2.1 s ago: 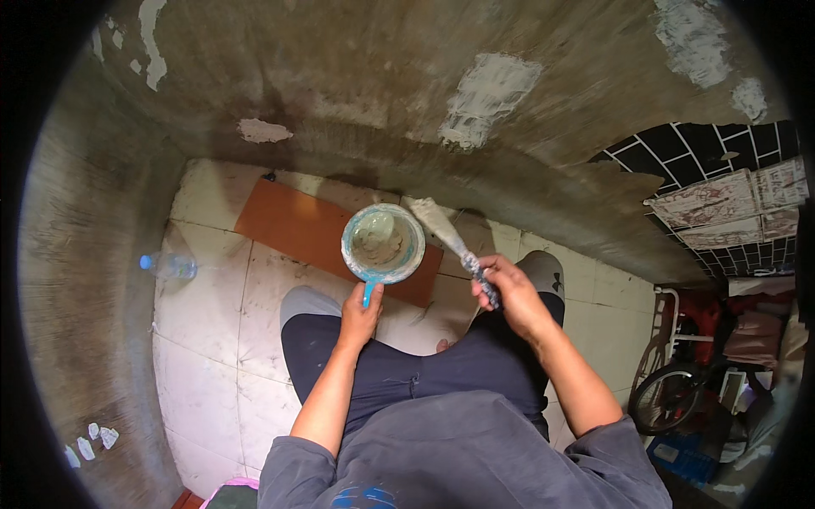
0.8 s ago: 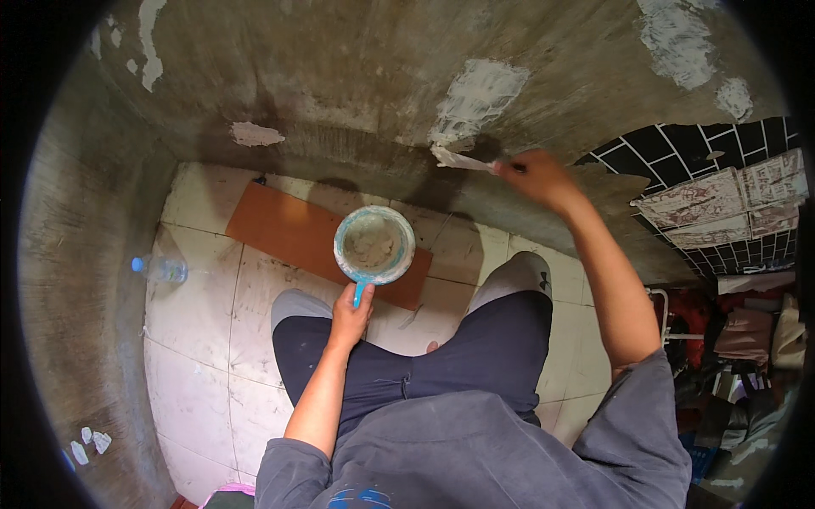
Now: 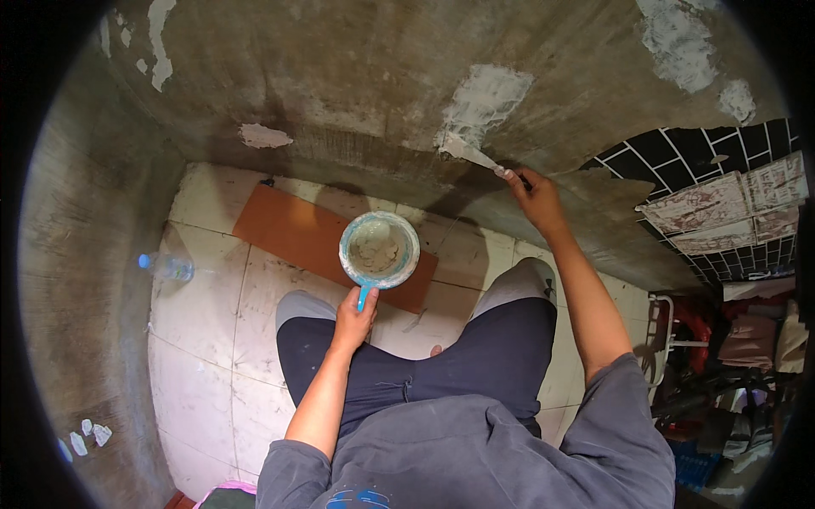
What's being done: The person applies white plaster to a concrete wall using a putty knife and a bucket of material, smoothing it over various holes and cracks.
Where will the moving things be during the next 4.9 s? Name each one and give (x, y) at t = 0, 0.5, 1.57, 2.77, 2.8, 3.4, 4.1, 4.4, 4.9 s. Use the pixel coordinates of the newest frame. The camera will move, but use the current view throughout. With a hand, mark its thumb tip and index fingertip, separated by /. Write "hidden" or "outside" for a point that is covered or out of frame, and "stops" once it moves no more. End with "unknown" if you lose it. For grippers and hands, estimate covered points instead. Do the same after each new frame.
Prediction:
putty knife: (485, 160) (493, 173) (487, 161) (497, 181) (495, 181) (488, 166) (507, 151) (471, 158) (471, 165)
right hand: (507, 173)/(511, 182) (516, 187)/(522, 191) (510, 177)/(516, 180) (512, 192)/(523, 192) (512, 194)/(522, 193) (515, 180)/(526, 177) (527, 161)/(540, 162) (499, 163)/(514, 160) (495, 170)/(515, 170)

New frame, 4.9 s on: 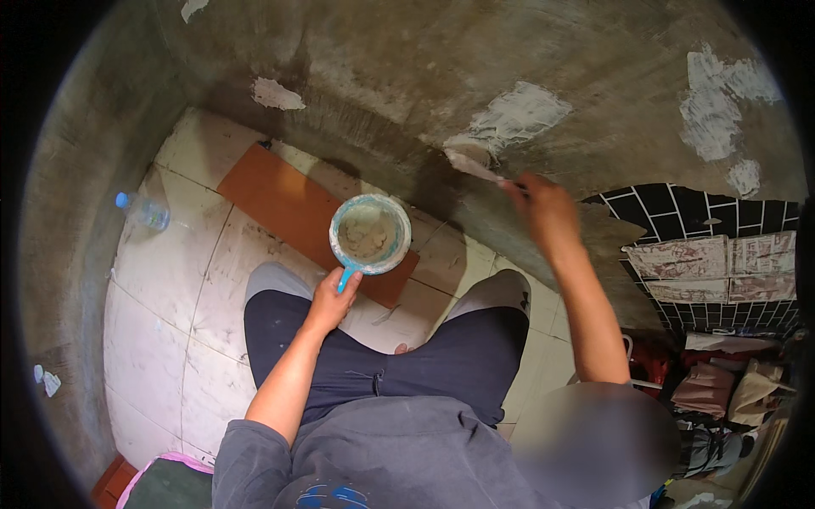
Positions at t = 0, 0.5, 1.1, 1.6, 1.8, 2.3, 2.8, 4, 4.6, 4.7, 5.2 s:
putty knife: (486, 173) (533, 172) (529, 174) (550, 156) (503, 154) (532, 159) (571, 150) (540, 160) (496, 172) (506, 183) (509, 171)
right hand: (509, 183)/(527, 187) (554, 180)/(570, 187) (548, 182)/(564, 181) (568, 164)/(585, 164) (526, 160)/(542, 156) (559, 164)/(574, 164) (598, 158)/(615, 162) (562, 176)/(572, 175) (520, 182)/(531, 185) (520, 193)/(531, 196) (529, 186)/(540, 188)

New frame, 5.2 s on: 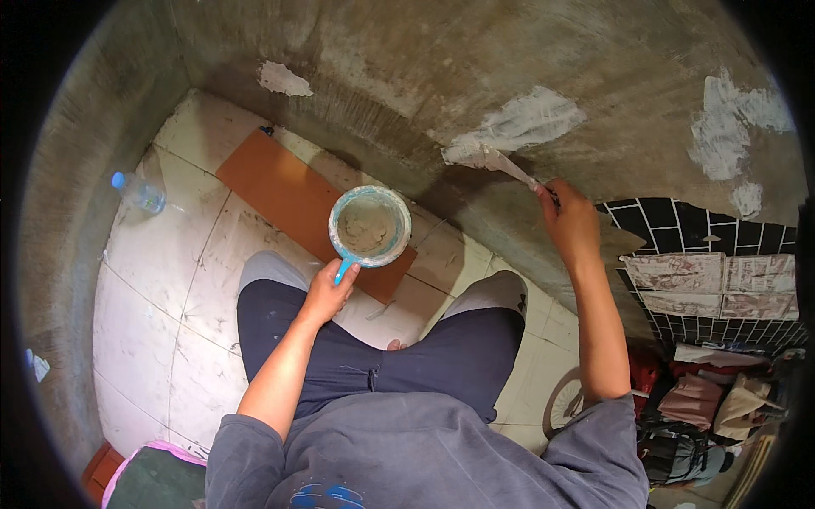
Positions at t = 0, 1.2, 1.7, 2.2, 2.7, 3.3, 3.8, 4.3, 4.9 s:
blue handled plaster bucket: (369, 228) (372, 229) (366, 229) (367, 230) (370, 229) (369, 230) (371, 228) (361, 229) (343, 232)
putty knife: (517, 172) (536, 178) (534, 204) (534, 189) (499, 177) (527, 179) (478, 203) (456, 187) (455, 173)
left hand: (359, 264)/(353, 278) (360, 265)/(354, 279) (356, 266)/(352, 279) (356, 266)/(347, 283) (358, 265)/(349, 282) (357, 266)/(347, 282) (358, 265)/(349, 281) (350, 267)/(343, 281) (335, 269)/(329, 285)
right hand: (537, 188)/(547, 191) (554, 194)/(562, 192) (553, 221)/(559, 218) (552, 204)/(558, 203) (513, 189)/(523, 188) (547, 196)/(554, 191) (490, 236)/(489, 229) (453, 207)/(445, 210) (452, 183)/(440, 187)

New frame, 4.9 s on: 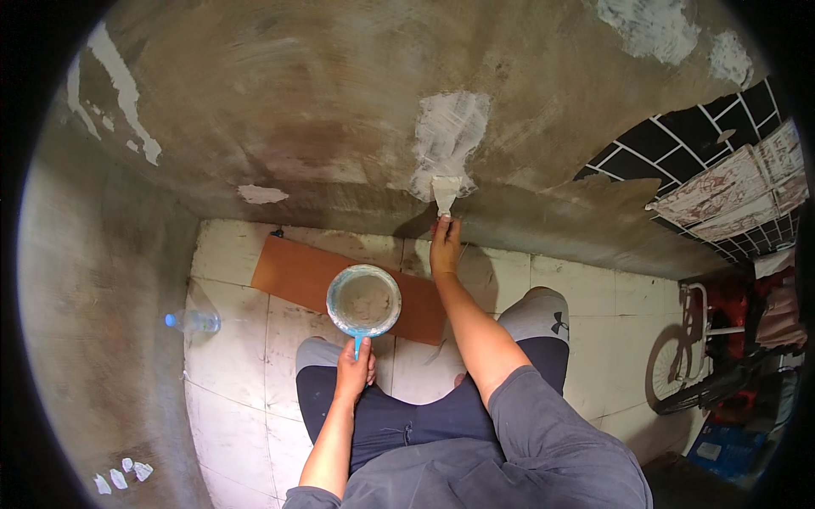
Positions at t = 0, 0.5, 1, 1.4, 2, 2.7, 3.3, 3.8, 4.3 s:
blue handled plaster bucket: (363, 303) (375, 297) (375, 296) (373, 298) (380, 288) stops
putty knife: (444, 202) (443, 217) (438, 218) (436, 205) (447, 206) (447, 216) (473, 208) (491, 168) (473, 164)
left hand: (367, 337)/(369, 351) (375, 333)/(377, 344) (378, 332)/(379, 346) (377, 333)/(378, 346) (385, 322)/(389, 336) stops
right hand: (444, 215)/(439, 222) (442, 231)/(440, 238) (441, 232)/(439, 239) (440, 221)/(441, 228) (472, 220)/(481, 214) (471, 214)/(476, 206) (502, 208)/(504, 197) (519, 176)/(519, 162) (503, 163)/(502, 150)

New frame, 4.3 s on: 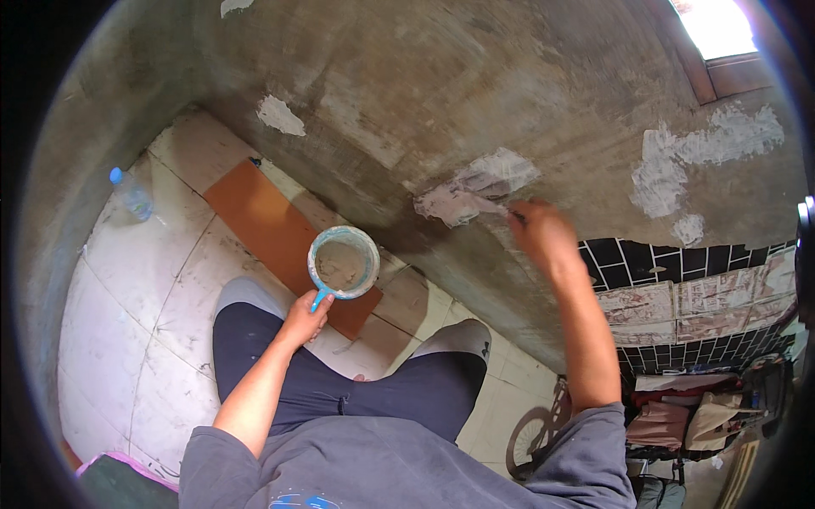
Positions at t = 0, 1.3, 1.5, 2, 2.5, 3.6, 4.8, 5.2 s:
putty knife: (490, 206) (508, 188) (562, 175) (524, 202) (510, 220) (430, 271) (444, 235) (463, 238)
right hand: (514, 217)/(515, 208) (533, 197)/(533, 185) (584, 194)/(584, 181) (551, 216)/(553, 204) (538, 235)/(538, 222) (443, 297)/(446, 289) (456, 256)/(459, 247) (482, 255)/(484, 244)

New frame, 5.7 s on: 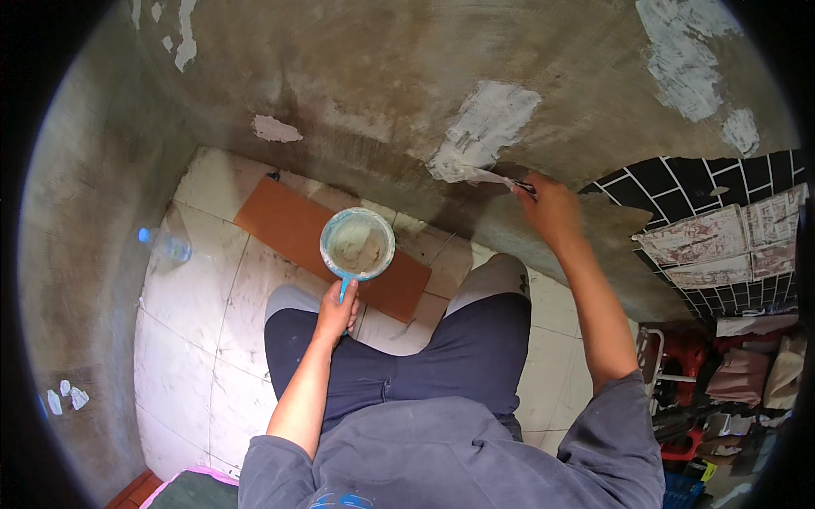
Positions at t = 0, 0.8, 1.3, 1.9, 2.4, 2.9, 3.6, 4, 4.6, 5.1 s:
putty knife: (498, 179) (484, 184) (512, 180) (528, 158) (539, 151) (551, 145) (479, 157) (453, 172) (455, 178) (470, 180)
right hand: (517, 189)/(530, 188) (517, 196)/(527, 187) (538, 191)/(551, 186) (550, 172)/(561, 160) (566, 162)/(577, 153) (577, 158)/(588, 149) (498, 164)/(503, 154) (474, 178)/(481, 168) (483, 181)/(490, 171) (502, 189)/(505, 177)

